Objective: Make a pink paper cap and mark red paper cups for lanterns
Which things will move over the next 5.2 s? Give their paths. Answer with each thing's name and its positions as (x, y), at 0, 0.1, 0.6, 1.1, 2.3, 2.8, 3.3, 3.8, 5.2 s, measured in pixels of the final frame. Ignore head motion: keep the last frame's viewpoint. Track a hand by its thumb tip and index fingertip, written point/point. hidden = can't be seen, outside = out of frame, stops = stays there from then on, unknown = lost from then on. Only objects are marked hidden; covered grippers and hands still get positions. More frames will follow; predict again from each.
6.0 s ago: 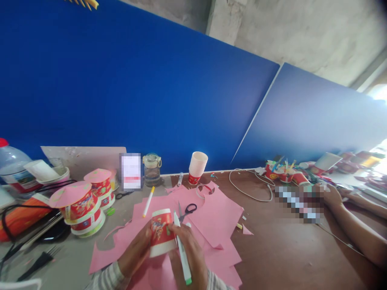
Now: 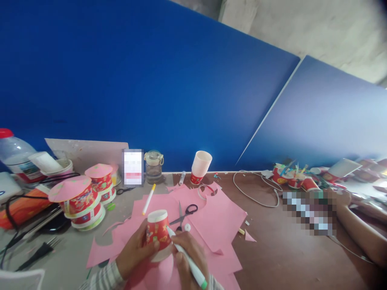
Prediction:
white marker with green end: (187, 258) (184, 261) (177, 265) (187, 254) (188, 253) (185, 258) (192, 239) (188, 238) (181, 267)
right hand: (179, 255)/(170, 242) (177, 261)/(167, 245) (170, 265)/(159, 247) (179, 248)/(173, 238) (180, 247)/(172, 238) (175, 254)/(168, 240) (187, 240)/(185, 220) (181, 238)/(183, 219) (177, 277)/(168, 245)

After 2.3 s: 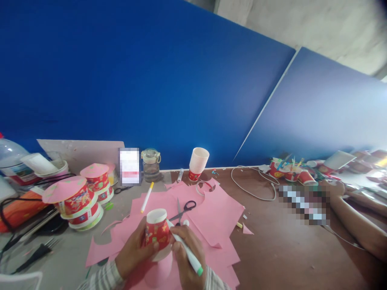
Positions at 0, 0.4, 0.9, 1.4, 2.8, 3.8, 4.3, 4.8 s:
white marker with green end: (186, 248) (182, 254) (189, 235) (186, 234) (178, 263) (176, 264) (177, 263) (181, 259)
right hand: (177, 243)/(170, 234) (173, 250)/(166, 237) (185, 236)/(183, 217) (179, 234)/(181, 216) (174, 272)/(165, 241) (170, 267)/(161, 245) (170, 268)/(161, 246) (172, 259)/(165, 241)

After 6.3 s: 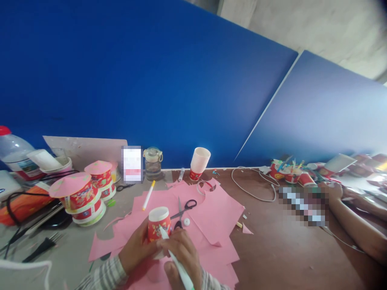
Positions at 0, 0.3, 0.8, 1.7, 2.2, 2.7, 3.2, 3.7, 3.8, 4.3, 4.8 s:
white marker with green end: (177, 261) (181, 255) (180, 260) (185, 254) (189, 246) (183, 254) (167, 268) (185, 263) (185, 262) (182, 259) (180, 259)
left hand: (164, 242)/(164, 224) (161, 241)/(162, 223) (163, 243)/(164, 222) (162, 243)/(164, 223) (161, 242)/(162, 218) (161, 238)/(162, 216) (160, 239)/(161, 218) (160, 238)/(164, 220) stops
right hand: (168, 267)/(159, 244) (173, 257)/(165, 239) (174, 263)/(164, 244) (176, 250)/(169, 238) (182, 247)/(177, 229) (172, 258)/(171, 234) outside/(154, 259) (178, 265)/(169, 241) (179, 262)/(169, 241) (175, 257)/(169, 239) (173, 257)/(168, 238)

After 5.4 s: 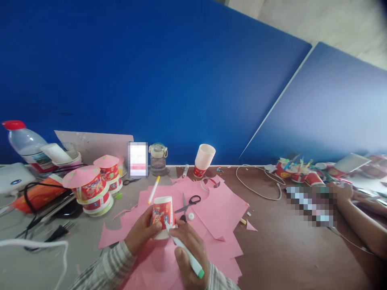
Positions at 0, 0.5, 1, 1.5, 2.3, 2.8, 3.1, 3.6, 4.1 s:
white marker with green end: (185, 251) (187, 255) (188, 250) (188, 244) (192, 239) (195, 234) (195, 232) (194, 231) (196, 236)
left hand: (162, 223)/(166, 209) (160, 221)/(164, 210) (161, 222)/(166, 210) (165, 228)/(167, 212) (160, 227)/(166, 210) (158, 227)/(164, 207) (158, 228)/(165, 207) (157, 227)/(165, 209) (152, 221)/(159, 204)
right hand: (179, 248)/(173, 231) (178, 250)/(169, 240) unknown

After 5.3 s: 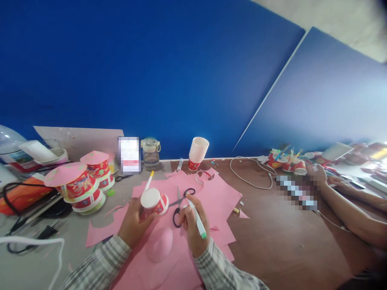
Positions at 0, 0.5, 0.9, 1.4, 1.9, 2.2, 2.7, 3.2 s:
white marker with green end: hidden (194, 221) (181, 253) (178, 256) (183, 252) (178, 253) (176, 253) (177, 249)
green marker cap: hidden (130, 209) (140, 214) (154, 223) (153, 219) (153, 217) (155, 218) (158, 220)
left hand: (155, 214)/(152, 203) (139, 209)/(137, 192) (146, 212)/(151, 207) (150, 215)/(152, 220) (152, 221)/(153, 215) (149, 214)/(148, 208) (151, 215)/(151, 209) (153, 216)/(153, 213)

